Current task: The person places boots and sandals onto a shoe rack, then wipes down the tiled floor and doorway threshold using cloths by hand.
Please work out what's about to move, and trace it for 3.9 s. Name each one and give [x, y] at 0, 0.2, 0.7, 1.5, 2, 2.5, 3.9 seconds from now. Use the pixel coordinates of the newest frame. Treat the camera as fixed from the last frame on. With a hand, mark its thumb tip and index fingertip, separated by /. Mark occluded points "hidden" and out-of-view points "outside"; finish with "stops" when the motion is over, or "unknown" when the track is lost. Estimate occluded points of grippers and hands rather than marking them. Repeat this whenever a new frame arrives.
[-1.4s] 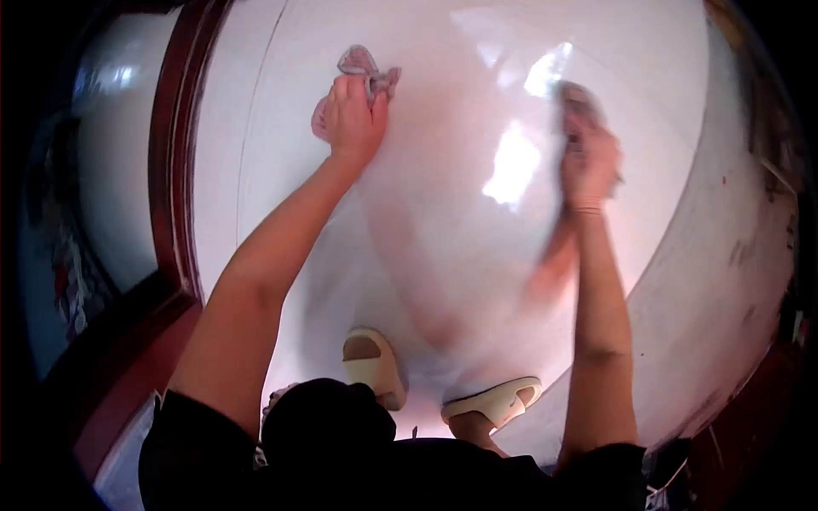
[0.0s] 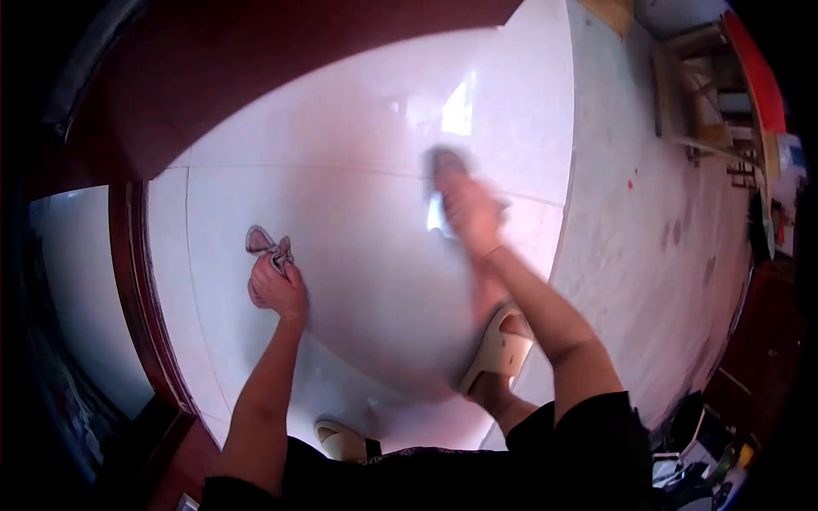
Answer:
small pinkish-gray cloth: [270, 253] [315, 216] [393, 114] [396, 110] [393, 112] [378, 189] outside
larger brownish-gray cloth: [454, 179] [431, 123] [520, 55] [564, 4] [597, 66] [546, 225] outside
left hand: [285, 263]/[269, 253] [335, 226]/[313, 217] [415, 123]/[398, 109] [417, 124]/[399, 111] [415, 124]/[398, 111] [357, 163]/[389, 161] outside
right hand: [452, 193]/[448, 176] [434, 142]/[418, 126] [521, 70]/[511, 52] [570, 7]/[565, 4] [601, 59]/[602, 55] [574, 193]/[542, 166] outside

